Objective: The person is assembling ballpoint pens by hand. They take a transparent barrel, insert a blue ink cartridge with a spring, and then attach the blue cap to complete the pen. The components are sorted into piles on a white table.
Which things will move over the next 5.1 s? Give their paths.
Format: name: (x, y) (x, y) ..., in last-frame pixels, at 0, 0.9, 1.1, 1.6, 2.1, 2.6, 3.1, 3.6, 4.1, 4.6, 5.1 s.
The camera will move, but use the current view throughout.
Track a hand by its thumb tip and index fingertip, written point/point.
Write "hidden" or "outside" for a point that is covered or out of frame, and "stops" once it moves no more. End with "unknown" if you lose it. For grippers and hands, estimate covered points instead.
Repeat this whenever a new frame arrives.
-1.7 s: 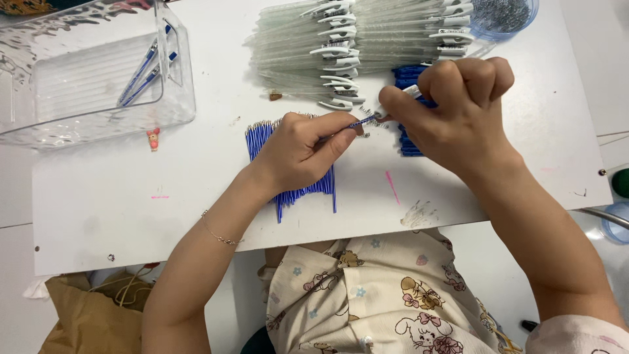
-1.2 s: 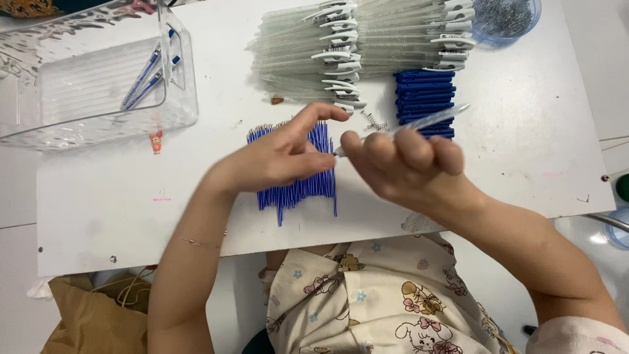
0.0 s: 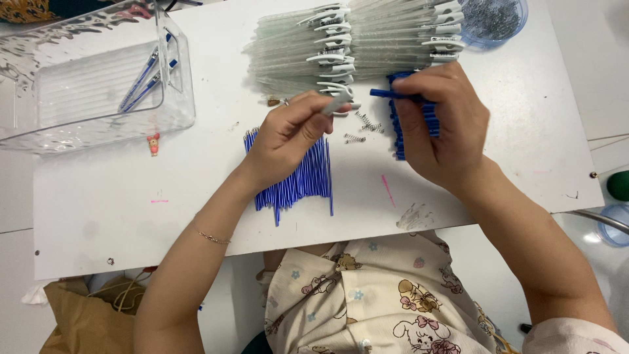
transparent pen barrel with white clip: (332, 105) (331, 110) (334, 113) (331, 114) (336, 127) (340, 124) (115, 34) (138, 52) (165, 74) stops
blue pen cap: (391, 94) (371, 106) (372, 109) (373, 116) (377, 119) (381, 122) (145, 12) hidden hidden hidden hidden
left hand: (328, 119)/(351, 105) (321, 106)/(329, 89) (325, 107)/(334, 92) (316, 102)/(329, 93) (325, 106)/(339, 106) (337, 119)/(339, 105) (109, 42)/(106, 28) (149, 32)/(151, 32) (341, 182)/(316, 155) (342, 204)/(326, 175) (342, 206)/(328, 174)
right hand: (406, 95)/(402, 87) (396, 96)/(380, 106) (390, 103)/(368, 112) (377, 117)/(387, 115) (380, 120)/(377, 130) (384, 114)/(388, 119) (391, 91)/(394, 94) (355, 136)/(356, 128) (359, 125)/(363, 132) (354, 136)/(359, 145) (363, 138)/(355, 148)

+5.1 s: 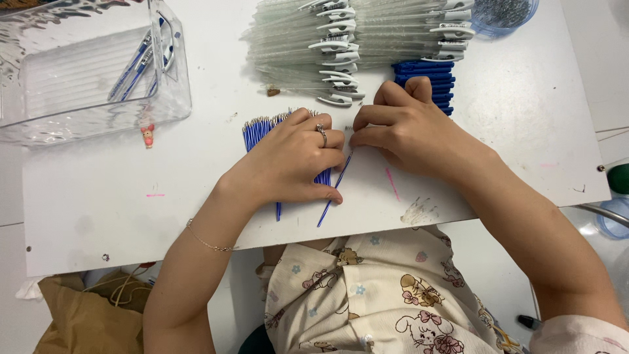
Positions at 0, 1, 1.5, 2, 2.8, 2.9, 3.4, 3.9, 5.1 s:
thin blue ink cartridge: (335, 187) (352, 142) (415, 74) (423, 70) hidden hidden hidden hidden hidden
transparent pen barrel with white clip: hidden hidden (322, 90) (344, 106) (333, 103) (334, 105) (336, 109) (339, 111) (353, 120)
small metal spring: hidden (368, 132) (365, 95) hidden hidden hidden hidden hidden hidden
blue pen cap: hidden hidden hidden hidden (426, 150) (427, 150) (420, 155) (423, 156) (383, 119)
left hand: (342, 201)/(328, 169) (318, 86)/(311, 84) (323, 89)/(312, 82) (351, 108)/(338, 104) (336, 107)/(339, 89) (336, 110)/(340, 90) (338, 110)/(342, 94) (341, 115)/(343, 98) (330, 104)/(343, 115)
right hand: (364, 131)/(356, 142) (371, 125)/(370, 132) (392, 83)/(409, 74) (387, 87)/(399, 78) (417, 159)/(417, 161) (418, 157)/(424, 161) (414, 160)/(424, 165) (415, 163)/(422, 163) (387, 115)/(382, 111)

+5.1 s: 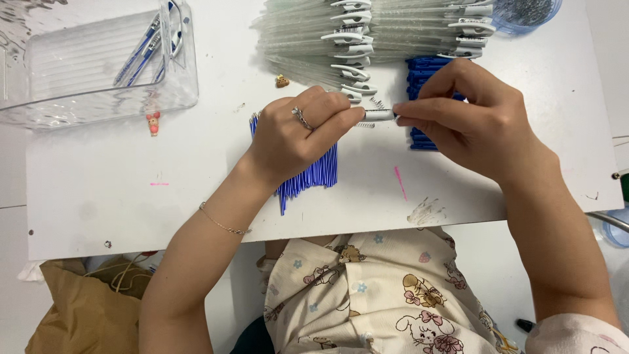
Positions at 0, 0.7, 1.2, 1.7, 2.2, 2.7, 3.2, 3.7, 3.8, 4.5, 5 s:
transparent pen barrel with white clip: (368, 115) (364, 119) (355, 106) (364, 107) (367, 46) (346, 84) (358, 56) outside outside (143, 56) (143, 56)
blue pen cap: (398, 115) (394, 118) (407, 98) (404, 99) (406, 82) (410, 65) (413, 46) outside outside hidden hidden
left hand: (344, 97)/(358, 109) (341, 104)/(355, 112) (339, 93)/(346, 102) (358, 100)/(355, 106) (357, 39)/(365, 46) (369, 85)/(367, 75) (354, 59)/(365, 46) outside (158, 6)/outside (335, 115)/(323, 101) (353, 170)/(340, 123)
right hand: (403, 111)/(398, 107) (392, 117)/(394, 112) (416, 99)/(426, 92) (395, 101)/(401, 91) (397, 40)/(401, 53) (387, 83)/(391, 70) (409, 43)/(408, 36) (390, 67)/(392, 31) (385, 74)/(378, 50) (366, 129)/(363, 122) (366, 114)/(365, 112)

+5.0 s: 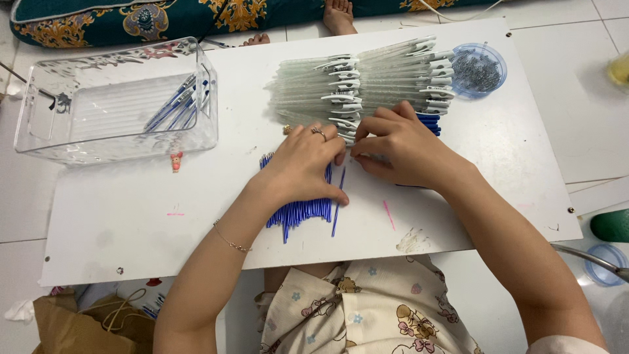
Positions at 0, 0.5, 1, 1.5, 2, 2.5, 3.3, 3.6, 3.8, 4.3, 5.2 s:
thin blue ink cartridge: (338, 201) (341, 203) (336, 215) (334, 216) (390, 90) (396, 92) (393, 102) (381, 108) (383, 112) (341, 86) hidden
small metal spring: hidden hidden hidden hidden (369, 137) (363, 126) (360, 127) hidden hidden hidden hidden
transparent pen barrel with white clip: hidden hidden hidden hidden hidden (346, 132) (347, 131) (341, 116) (340, 116) (309, 119) (337, 131)
blue pen cap: hidden hidden hidden hidden hidden hidden hidden hidden (422, 175) (394, 195) (378, 125)
left hand: (348, 206)/(336, 166) (346, 210)/(338, 171) (330, 133)/(331, 131) (334, 143)/(329, 136) (335, 145)/(337, 137) (337, 140)/(338, 130) (356, 131)/(355, 125) (342, 121)/(340, 111) (327, 112)/(334, 115) (320, 114)/(314, 107) (349, 128)/(348, 121)
right hand: (358, 158)/(357, 157) (357, 169)/(351, 170) (348, 204)/(349, 202) (346, 201)/(343, 205) (377, 121)/(379, 115) (376, 115)/(377, 107) (371, 123)/(375, 112) (388, 147)/(388, 143) (416, 187)/(403, 192) (391, 204)/(388, 201) (380, 125)/(384, 115)

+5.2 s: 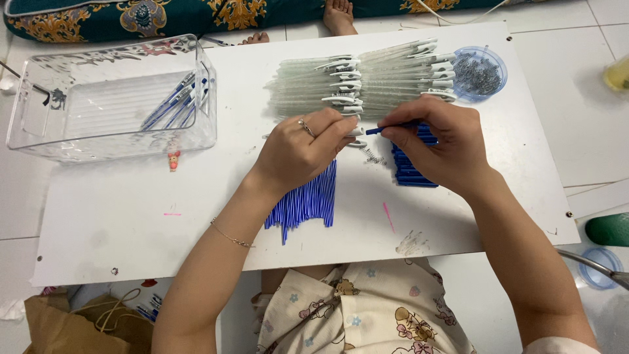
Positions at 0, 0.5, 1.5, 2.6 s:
transparent pen barrel with white clip: (339, 134) (327, 138) (346, 142) hidden
left hand: (351, 131)/(351, 124) (356, 135)/(364, 126) (358, 145)/(352, 134) (182, 87)/(184, 87)
right hand: (383, 129)/(387, 119) (371, 139)/(373, 127) (372, 149)/(360, 134) (368, 138)/(371, 140)

